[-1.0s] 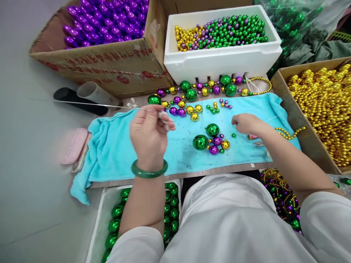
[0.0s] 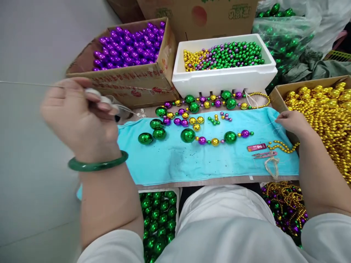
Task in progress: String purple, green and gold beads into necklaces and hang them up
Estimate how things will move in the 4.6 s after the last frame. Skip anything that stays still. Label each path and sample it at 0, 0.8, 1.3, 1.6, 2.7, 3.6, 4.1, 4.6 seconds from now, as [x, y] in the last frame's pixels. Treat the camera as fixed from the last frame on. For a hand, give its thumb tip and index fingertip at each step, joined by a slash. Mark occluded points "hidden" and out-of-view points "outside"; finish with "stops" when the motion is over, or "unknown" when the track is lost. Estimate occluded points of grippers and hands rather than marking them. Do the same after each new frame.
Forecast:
long beading needle: [38, 84] [117, 93] [210, 137] [219, 128] [235, 121] [218, 127] stops
partly strung bead strand: [216, 141] [222, 127] stops
small light purple bead: hidden hidden hidden hidden [231, 114] [202, 109] stops
left hand: [74, 82]/[85, 85] [165, 107]/[169, 110] [215, 144]/[213, 152] [213, 149]/[211, 157] [231, 116]/[234, 115] [201, 109]/[204, 104] [202, 110]/[204, 105] [201, 111]/[201, 103]
right hand: [277, 122]/[277, 122] [277, 115]/[276, 114] [213, 144]/[211, 142] [213, 145]/[213, 147] [239, 139]/[238, 139] [230, 139]/[230, 141] stops

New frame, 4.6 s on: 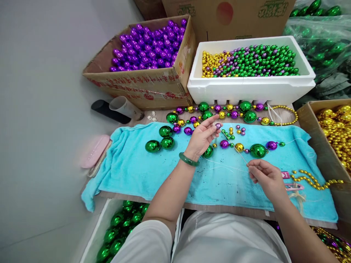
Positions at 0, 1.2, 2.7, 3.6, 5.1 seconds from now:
long beading needle: [234, 147] [227, 148] [233, 156] [234, 142] [234, 147]
small light purple bead: [218, 126] [239, 162] [238, 162] [243, 156] [241, 158]
medium gold bead: hidden [202, 130] [230, 154] [237, 147] [235, 149]
small green bead: hidden hidden hidden [218, 123] [230, 142]
left hand: [218, 128]/[219, 117] [200, 131]/[204, 124] [225, 157]/[230, 147] [216, 124]/[219, 121] [201, 137]/[198, 132]

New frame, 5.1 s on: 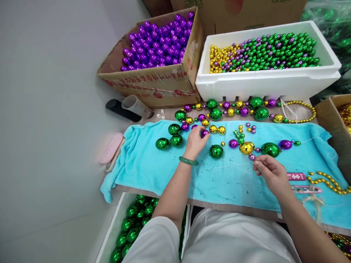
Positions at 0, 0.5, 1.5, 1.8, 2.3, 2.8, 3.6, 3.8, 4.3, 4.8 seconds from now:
long beading needle: [245, 145] [230, 152] [232, 150] [232, 150] [233, 153] [234, 152] [282, 130] [277, 120] [282, 122] [288, 124]
partly strung bead strand: [257, 150] [257, 150] [257, 150] [257, 150] [257, 150] [257, 150] [257, 150] [256, 149] [251, 146] [249, 147]
small light purple bead: [252, 157] [242, 164] [243, 161] [243, 162] [245, 162] hidden hidden hidden [210, 149] hidden
medium gold bead: [246, 148] [234, 156] [237, 155] [237, 155] [239, 157] [240, 164] hidden hidden hidden [215, 157]
small green bead: [241, 140] [227, 149] [231, 149] [232, 150] [233, 152] hidden hidden hidden hidden [223, 159]
medium purple bead: [203, 133] [210, 131] [220, 138] [220, 141] [222, 144] [235, 155] [253, 157] [246, 163] [238, 163] [231, 162]
left hand: [210, 135]/[207, 130] [211, 131]/[208, 127] [226, 145]/[210, 130] [229, 149]/[212, 132] [229, 150]/[222, 138] [234, 147]/[239, 147] [270, 166]/[273, 142] [259, 170]/[261, 163] [241, 168]/[239, 161] [243, 126]/[245, 125]
right hand: [255, 162]/[255, 164] [246, 167]/[246, 171] [246, 164]/[246, 166] [245, 163]/[245, 166] [247, 164]/[247, 166] [247, 167]/[245, 162] [265, 152]/[262, 152] [273, 151]/[269, 150] outside [284, 156]/[283, 155]

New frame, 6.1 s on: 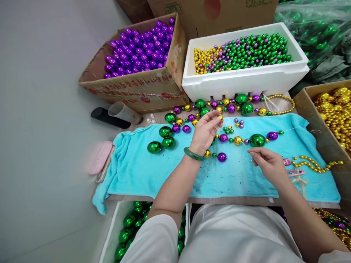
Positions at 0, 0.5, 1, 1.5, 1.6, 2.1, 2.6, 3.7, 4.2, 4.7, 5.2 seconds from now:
long beading needle: [237, 137] [236, 133] [230, 136] [206, 160] [207, 161] [212, 165] [213, 166] [217, 162] [219, 160] [231, 147] [257, 129]
small gold bead: [220, 118] [222, 113] [240, 153] [217, 170] [218, 171] [223, 175] [224, 177] [227, 173] [230, 172] [234, 170] [239, 168]
large green bead: [168, 142] [168, 142] [169, 143] [180, 147] [184, 148] [186, 153] [187, 156] [200, 169] [223, 169] [252, 173] [252, 173]
left hand: [220, 119]/[219, 113] [223, 126]/[219, 114] [178, 146]/[170, 140] [181, 143]/[179, 144] [184, 143]/[182, 143] [189, 150]/[182, 147] [189, 151]/[183, 150] [216, 167]/[189, 153] [218, 159]/[221, 160] [231, 145]/[236, 144] [243, 128]/[244, 128]
right hand: [251, 154]/[248, 153] [248, 152]/[245, 152] [243, 158]/[243, 156] [222, 173]/[221, 174] [223, 174]/[222, 174] [227, 178]/[225, 178] [228, 181]/[226, 181] [231, 177]/[229, 176] [231, 175]/[232, 167] [237, 164]/[236, 162] [260, 158]/[257, 155]

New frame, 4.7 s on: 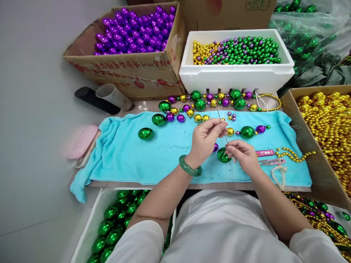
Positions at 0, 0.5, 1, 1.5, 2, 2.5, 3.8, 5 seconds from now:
long beading needle: [223, 130] [247, 116] [241, 124] [230, 129] [230, 130] [230, 129] [232, 122] [227, 135]
small light purple bead: hidden hidden [232, 109] [215, 110] [216, 110] [216, 109] [241, 137] [238, 146]
left hand: [224, 125]/[228, 126] [235, 120]/[235, 121] [232, 108]/[234, 107] [214, 110]/[214, 106] [216, 111]/[215, 105] [216, 111]/[214, 104] [215, 121]/[218, 116] [212, 120]/[208, 106]
right hand: [227, 147]/[227, 147] [248, 143]/[245, 141] [251, 144]/[247, 143] [244, 148]/[241, 147] [244, 148]/[242, 148] [245, 147]/[242, 147] [245, 142]/[243, 143] [242, 150]/[240, 152]

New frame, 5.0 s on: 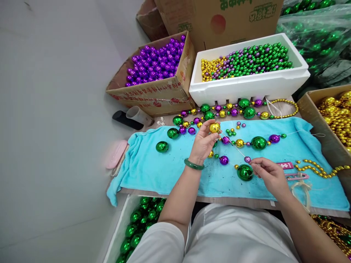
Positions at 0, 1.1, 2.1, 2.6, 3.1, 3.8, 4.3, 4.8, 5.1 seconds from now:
long beading needle: [236, 148] [236, 148] [248, 139] [243, 140] [243, 140] [243, 141] [239, 143] [226, 149] [228, 148]
small light purple bead: [247, 159] [246, 158] [257, 153] [253, 154] [254, 155] [253, 155] [250, 156] [242, 161] [243, 161]
medium gold bead: [214, 128] [220, 134] [253, 145] [248, 147] [248, 148] [248, 148] [244, 149] [234, 155] [236, 154]
small green bead: hidden hidden [228, 124] [227, 121] [227, 122] [243, 141] [238, 142] [226, 149] [228, 148]
medium purple bead: [192, 131] [192, 131] [192, 131] [192, 131] [192, 131] [192, 131] [191, 133] [203, 130] [206, 131]
left hand: [219, 135]/[215, 121] [222, 137]/[214, 119] [229, 128]/[232, 127] [226, 120]/[230, 116] [226, 122]/[228, 117] [235, 142]/[233, 126] [191, 138]/[195, 130] [199, 128]/[209, 132] [201, 130]/[210, 133]
right hand: [252, 164]/[250, 165] [250, 163]/[249, 164] [260, 158]/[258, 158] [257, 159]/[255, 160] [257, 159]/[256, 160] [255, 159]/[255, 160] [252, 159]/[252, 160] [245, 165]/[245, 166] [246, 164]/[246, 166]

